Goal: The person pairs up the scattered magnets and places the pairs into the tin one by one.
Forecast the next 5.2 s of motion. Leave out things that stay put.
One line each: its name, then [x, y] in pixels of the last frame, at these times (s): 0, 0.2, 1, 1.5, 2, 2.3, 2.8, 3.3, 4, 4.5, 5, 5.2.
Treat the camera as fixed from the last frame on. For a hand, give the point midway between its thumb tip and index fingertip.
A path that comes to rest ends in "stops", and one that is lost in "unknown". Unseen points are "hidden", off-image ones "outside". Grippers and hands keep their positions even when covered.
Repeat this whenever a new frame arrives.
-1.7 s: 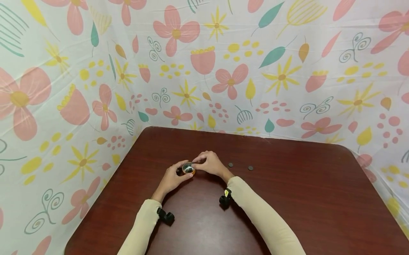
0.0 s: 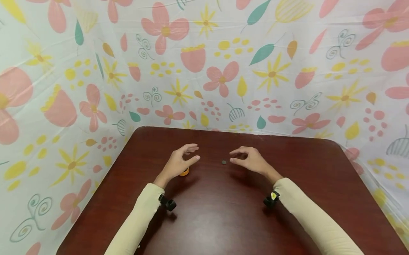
dark round magnet: [224, 162] [224, 162] [224, 163] [225, 162] [225, 163] [227, 163] [232, 165] stops
dark round magnet: hidden hidden [244, 164] [243, 164] [242, 164] [240, 164] [236, 165] [237, 165] [236, 166] stops
left hand: [206, 151] [217, 153] [231, 162] [230, 162] [231, 163] [233, 164] [238, 166] [239, 166] [218, 160] [190, 165] stops
right hand: [237, 157] [247, 158] [250, 165] [250, 166] [248, 166] [247, 166] [243, 167] [242, 167] [243, 160] [236, 165] stops

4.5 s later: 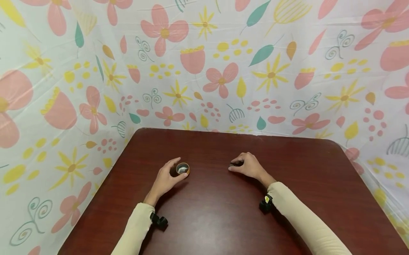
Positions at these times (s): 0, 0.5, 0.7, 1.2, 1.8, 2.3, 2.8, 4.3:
dark round magnet: [230, 166] [231, 165] [231, 165] [232, 164] [235, 164] [231, 161] [209, 157] [180, 169]
dark round magnet: [233, 166] [234, 166] [233, 166] [234, 164] [236, 164] [232, 161] [210, 157] [182, 169]
right hand: [236, 166] [236, 167] [236, 166] [239, 165] [241, 165] [237, 162] [215, 159] [189, 166]

